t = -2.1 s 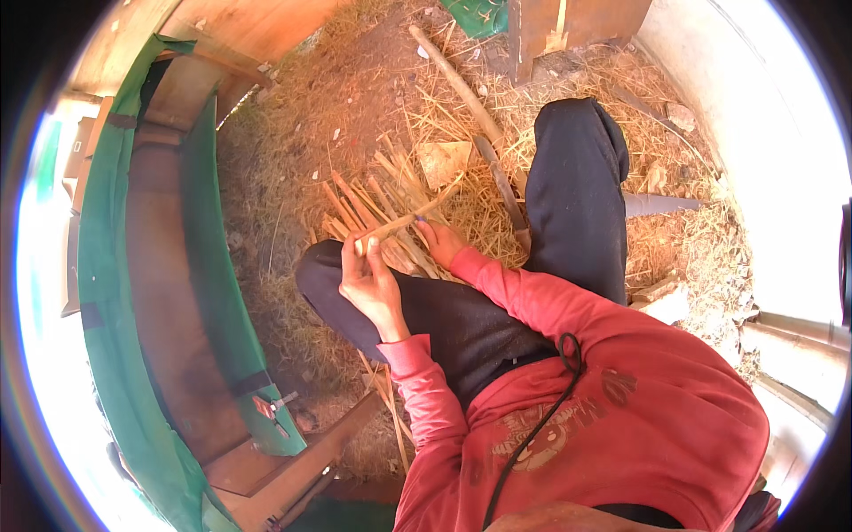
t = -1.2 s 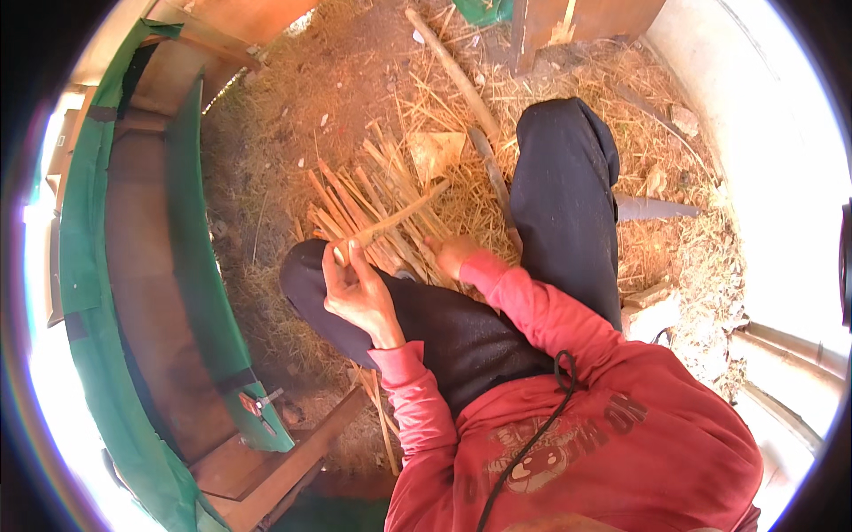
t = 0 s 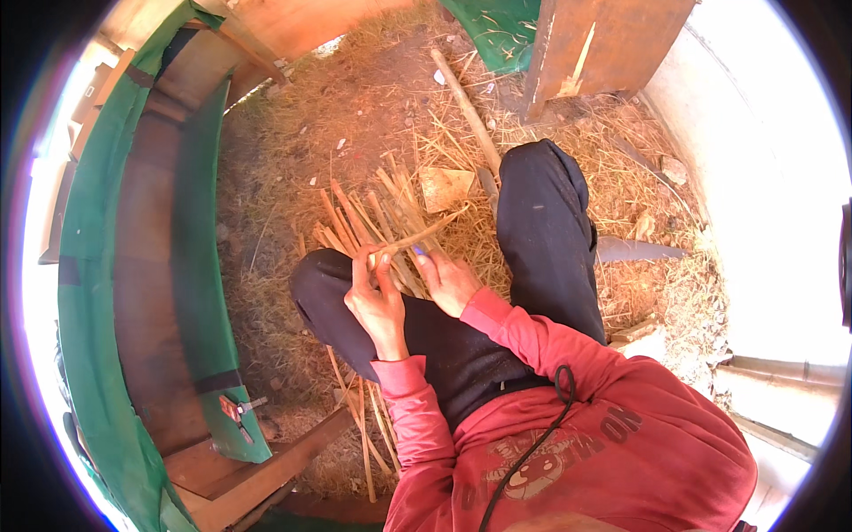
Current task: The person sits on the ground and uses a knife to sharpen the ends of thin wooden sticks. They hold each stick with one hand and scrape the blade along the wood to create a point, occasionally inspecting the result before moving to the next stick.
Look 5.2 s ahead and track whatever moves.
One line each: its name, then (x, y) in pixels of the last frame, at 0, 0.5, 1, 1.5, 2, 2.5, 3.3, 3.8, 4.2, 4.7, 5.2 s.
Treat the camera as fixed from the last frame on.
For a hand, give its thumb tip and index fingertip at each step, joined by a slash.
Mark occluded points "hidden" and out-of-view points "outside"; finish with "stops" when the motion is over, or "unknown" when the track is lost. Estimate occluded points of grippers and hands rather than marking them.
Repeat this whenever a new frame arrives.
blue utility knife: (418, 250) (436, 249) (436, 241) (441, 241) (438, 244) (418, 244) (450, 243) (448, 241) (423, 239) (448, 242) (427, 243)
right hand: (421, 260)/(429, 264) (426, 255)/(431, 260) (429, 247)/(437, 253) (439, 245)/(447, 253) (434, 243)/(439, 252) (419, 248)/(429, 255) (440, 241)/(445, 249) (436, 240)/(441, 247) (422, 246)/(425, 243) (443, 245)/(451, 257) (427, 240)/(435, 251)

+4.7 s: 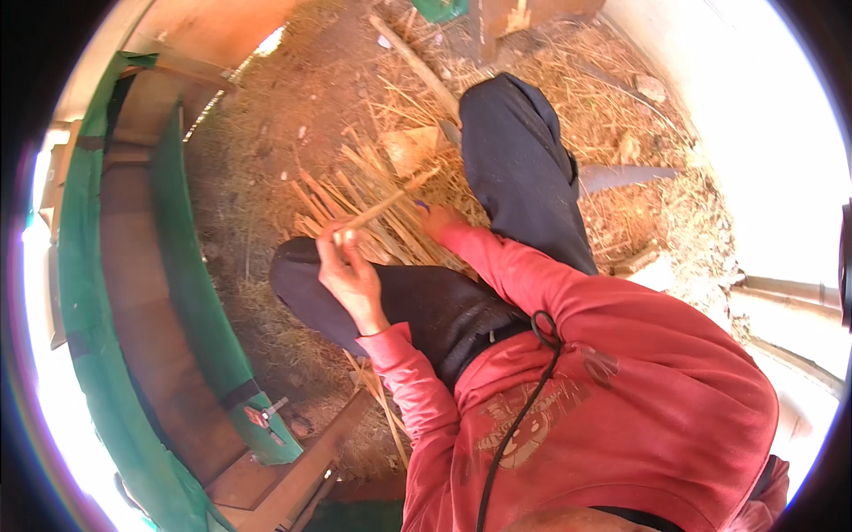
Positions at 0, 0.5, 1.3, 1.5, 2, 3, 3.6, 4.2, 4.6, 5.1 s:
thin wooden stick: (385, 205) (378, 210) (377, 211) (384, 208) (382, 207) (373, 210) stops
blue utility knife: (421, 205) (398, 211) (382, 221) (408, 205) (418, 208) (407, 205) (419, 206) (401, 216) (391, 219) (418, 208)
left hand: (348, 230)/(341, 223) (339, 231)/(330, 225) (346, 236)/(338, 227) (351, 233)/(346, 223) (348, 231)/(341, 225) (345, 229)/(336, 225) (334, 230)/(325, 233) stops
right hand: (416, 209)/(428, 219) (397, 209)/(409, 217) (383, 226)/(390, 228) (407, 208)/(421, 224) (416, 210)/(428, 222) (406, 210)/(419, 217) (416, 209)/(426, 218) (395, 218)/(403, 224) (389, 223)/(401, 229) (412, 210)/(423, 220)

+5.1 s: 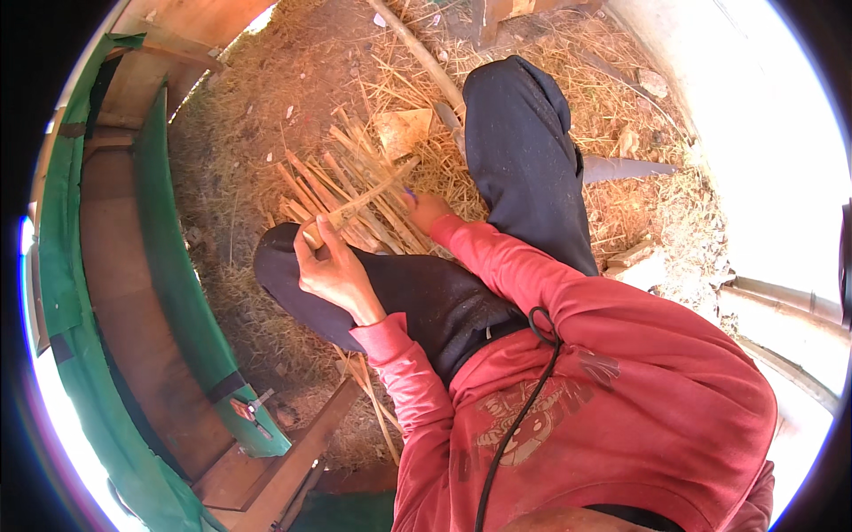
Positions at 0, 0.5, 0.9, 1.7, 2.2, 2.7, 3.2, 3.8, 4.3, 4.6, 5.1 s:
thin wooden stick: (361, 201) (361, 200) (365, 197) (348, 204) (315, 147) (315, 124) (327, 129) (325, 147) (333, 118) stops
blue utility knife: (410, 194) (404, 193) (409, 191) (450, 256) stops
long machete: (453, 128) (453, 128) (453, 128) (453, 128) (451, 150) (444, 119) (393, 146) (346, 117) (321, 73) (395, 133) (394, 135)
left hand: (320, 218)/(318, 222) (323, 218)/(315, 221) (330, 221)/(321, 219) (297, 225)/(289, 224) (266, 159)/(256, 156) (265, 109)/(256, 97) (289, 107)/(275, 97) (283, 132)/(271, 125) (290, 113)/(276, 103) (291, 107)/(278, 99) (293, 104)/(277, 94)
right hand: (402, 195)/(413, 206) (399, 197)/(410, 204) (404, 194)/(417, 203) (442, 236)/(452, 231) (478, 223)/(490, 216) (454, 192)/(469, 193) (449, 219)/(454, 213) (441, 215)/(454, 215) (431, 206)/(436, 200) (450, 198)/(456, 194) (455, 200)/(460, 191)

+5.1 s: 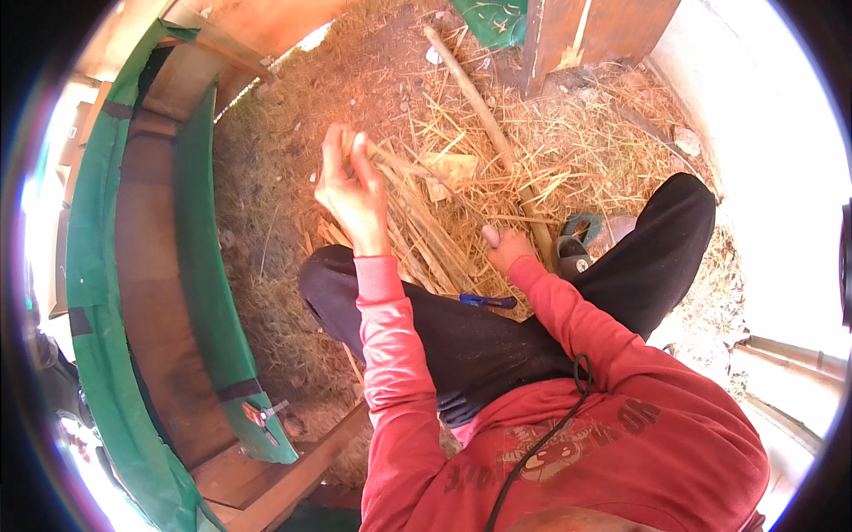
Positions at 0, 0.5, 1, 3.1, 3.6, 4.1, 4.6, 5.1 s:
thin wooden stick: (398, 162) (388, 163) (376, 175) (371, 177) (369, 175) (372, 173) (373, 176) (366, 184)
long machete: (457, 196) (434, 157) (470, 208) (443, 190) (433, 179) (430, 186) (438, 186) (438, 202)
left hand: (356, 141)/(340, 128) (350, 145)/(336, 132) (322, 163)/(310, 153) (338, 156)/(327, 148) (327, 154)/(314, 155) (336, 153)/(323, 148) (329, 157)/(311, 156) (321, 162)/(305, 161)
right hand: (493, 247)/(499, 239) (463, 237)/(472, 234) (491, 251)/(501, 253) (457, 255)/(468, 256) (452, 252)/(465, 256) (456, 256)/(466, 253) (455, 256)/(464, 261) (459, 262)/(470, 259)

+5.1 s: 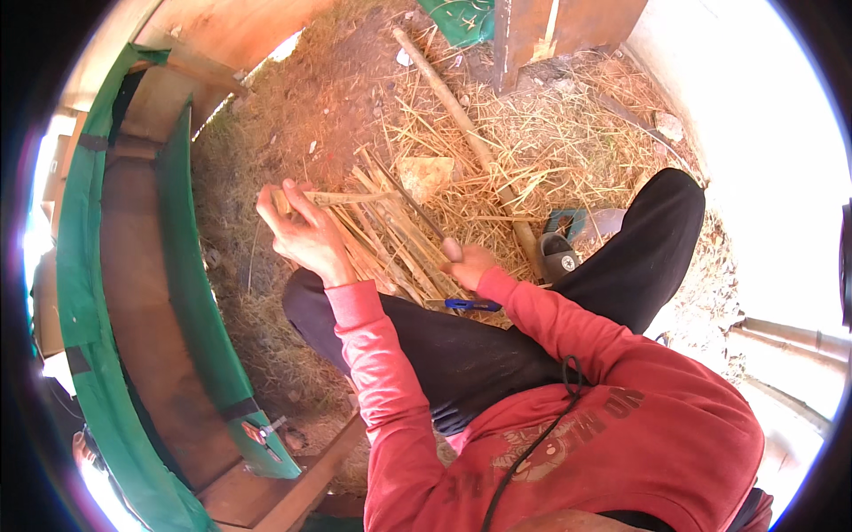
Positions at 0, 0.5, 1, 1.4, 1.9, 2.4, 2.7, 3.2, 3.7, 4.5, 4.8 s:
thin wooden stick: (338, 198) (335, 194) (357, 185) (387, 153) (363, 191) (351, 185) (339, 183) (358, 189) (345, 185) (341, 178) (334, 181)
long machete: (417, 206) (414, 212) (427, 206) (456, 163) (440, 189) (426, 207) (408, 194) (409, 194) (413, 202) (430, 191) (411, 188)
left hand: (290, 180)/(275, 180) (298, 180)/(285, 176) (321, 169)/(308, 163) (339, 131)/(332, 130) (274, 184)/(309, 177) (274, 174)/(312, 176) (271, 171)/(304, 177) (287, 167)/(319, 179) (270, 170)/(302, 177) (265, 173)/(282, 157) (292, 163)/(289, 171)
right hand: (443, 266)/(453, 262) (441, 267)/(456, 265) (449, 256)/(461, 256) (467, 237)/(475, 241) (464, 257)/(478, 257) (440, 257)/(457, 272) (442, 244)/(452, 270) (443, 235)/(455, 266) (434, 237)/(444, 252) (447, 225)/(458, 251) (439, 233)/(442, 259)

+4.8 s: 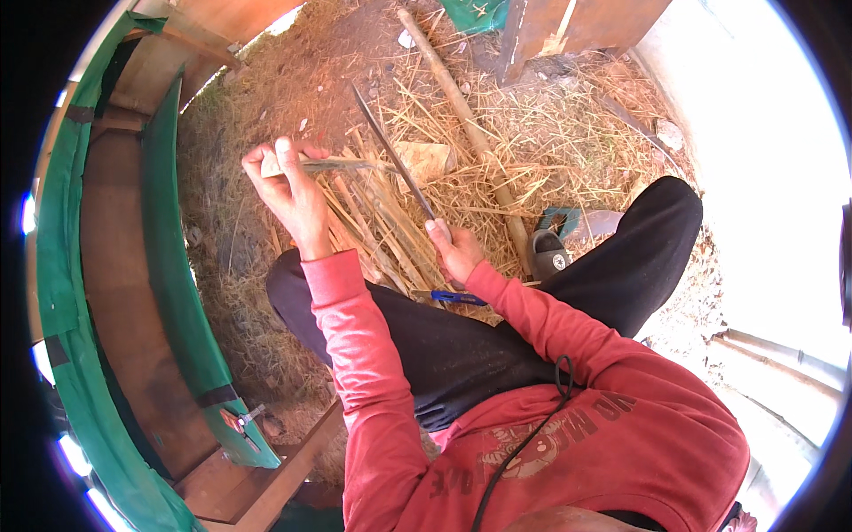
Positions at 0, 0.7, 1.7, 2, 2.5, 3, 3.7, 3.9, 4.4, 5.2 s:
thin wooden stick: (328, 164) (321, 176) (358, 163) (352, 178) (343, 192) (339, 190) (344, 187) (341, 185) (335, 181) (310, 243)
long machete: (405, 174) (399, 194) (418, 162) (407, 174) (384, 168) (397, 172) (438, 202) (442, 198) (432, 186) (449, 203)
left hand: (283, 141)/(280, 150) (269, 159)/(268, 163) (265, 155)/(293, 161) (258, 177)/(287, 178) (254, 196)/(284, 192) (258, 194)/(277, 198) (253, 195)/(275, 193) (247, 195)/(269, 195) (258, 177)/(271, 177) (234, 193)/(241, 156)
right hand: (431, 223)/(432, 250) (425, 229)/(433, 249) (443, 217)/(447, 240) (434, 224)/(442, 241) (425, 234)/(436, 241) (432, 232)/(440, 241) (450, 237)/(466, 243) (457, 227)/(476, 240) (449, 220)/(462, 238) (452, 227)/(465, 212)

